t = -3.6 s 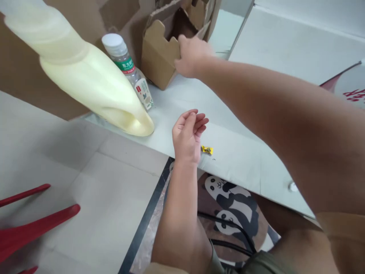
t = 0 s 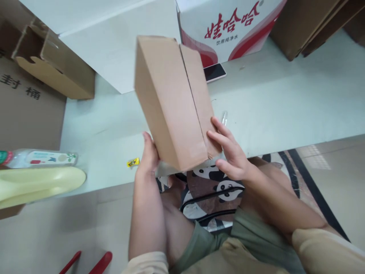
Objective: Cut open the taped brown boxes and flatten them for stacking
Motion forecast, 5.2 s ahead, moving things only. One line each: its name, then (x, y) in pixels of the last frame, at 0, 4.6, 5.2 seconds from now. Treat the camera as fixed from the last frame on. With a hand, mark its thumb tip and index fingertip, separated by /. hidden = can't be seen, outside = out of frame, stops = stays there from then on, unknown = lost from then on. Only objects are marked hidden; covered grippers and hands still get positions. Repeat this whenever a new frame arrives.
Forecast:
small brown cardboard box: (176, 103) (198, 121) (197, 122)
white utility knife: (224, 119) (224, 119) (233, 121)
left hand: (151, 129)/(167, 139) (190, 137)/(194, 120) (190, 137)/(195, 120)

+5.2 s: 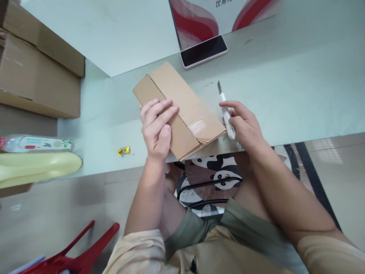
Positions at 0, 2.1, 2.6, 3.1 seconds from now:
white utility knife: (225, 110) (227, 202) (240, 117) (228, 110)
left hand: (168, 129)/(177, 109) (162, 132)/(175, 109) (157, 133)/(169, 115) unknown
right hand: (229, 122)/(218, 107) (227, 186)/(216, 187) (226, 123)/(233, 104) (226, 127)/(235, 101)

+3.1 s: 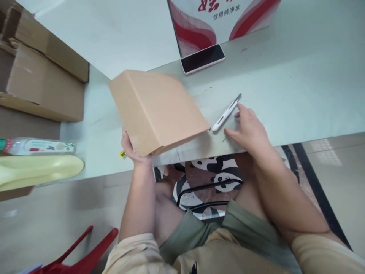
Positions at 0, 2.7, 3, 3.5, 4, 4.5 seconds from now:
small brown cardboard box: hidden hidden (198, 99) (188, 99) (351, 94) outside
right hand: (225, 129)/(233, 105) (243, 101)/(236, 103) (253, 96)/(222, 102) (229, 128)/(225, 122) (331, 156)/(338, 156) outside

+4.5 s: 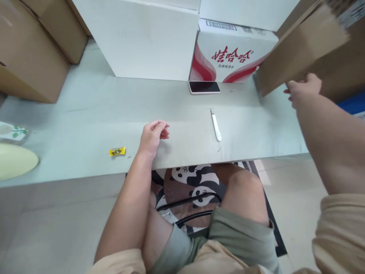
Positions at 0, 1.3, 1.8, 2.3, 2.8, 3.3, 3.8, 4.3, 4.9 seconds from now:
small brown cardboard box: (29, 57) (2, 54) (57, 58) (207, 127) (205, 130) (205, 134) (202, 133) (203, 137) (200, 142)
left hand: (165, 123)/(168, 127) (78, 134)/(84, 144) (78, 133)/(84, 144) (97, 127)/(111, 126) (140, 120)/(152, 108) (153, 122)/(164, 111) (165, 120)/(166, 112) (170, 118)/(164, 118) (174, 120)/(168, 106)
right hand: (288, 83)/(291, 77) (8, 89)/outside (62, 71)/(68, 64) (238, 137)/(225, 129) (246, 136)/(239, 121) (243, 137)/(263, 123) (243, 131)/(242, 124) (241, 133)/(241, 127) (241, 144)/(231, 136)

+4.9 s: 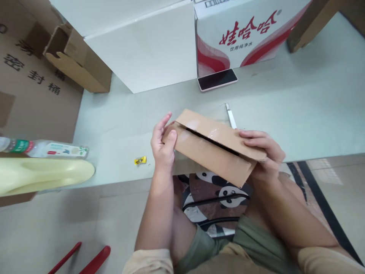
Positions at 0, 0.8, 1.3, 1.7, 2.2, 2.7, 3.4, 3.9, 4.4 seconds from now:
small brown cardboard box: (214, 146) (217, 148) (194, 102) (211, 116) stops
white utility knife: (231, 118) (231, 118) (231, 118) (231, 118) (231, 118) (234, 128) (246, 142) (273, 174) hidden
left hand: (176, 132)/(169, 119) (171, 131)/(176, 126) (159, 125)/(168, 125) (199, 143)/(197, 139) (204, 149)/(215, 134) (203, 148)/(214, 134) (212, 147)/(213, 130) (211, 146)/(213, 136) (211, 146)/(213, 136)
right hand: (260, 154)/(245, 144) (272, 152)/(252, 135) (235, 155)/(227, 128) (244, 154)/(235, 135) (242, 136)/(231, 124) (238, 136)/(236, 130) unknown

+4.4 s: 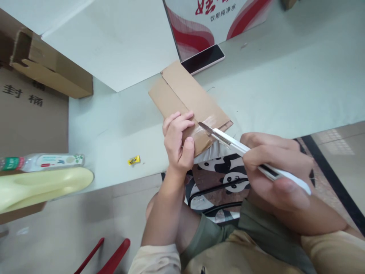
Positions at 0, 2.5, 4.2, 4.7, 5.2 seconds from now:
small brown cardboard box: (188, 107) hidden (205, 128) (240, 176) (238, 156)
white utility knife: hidden (234, 112) hidden (221, 119) (221, 119)

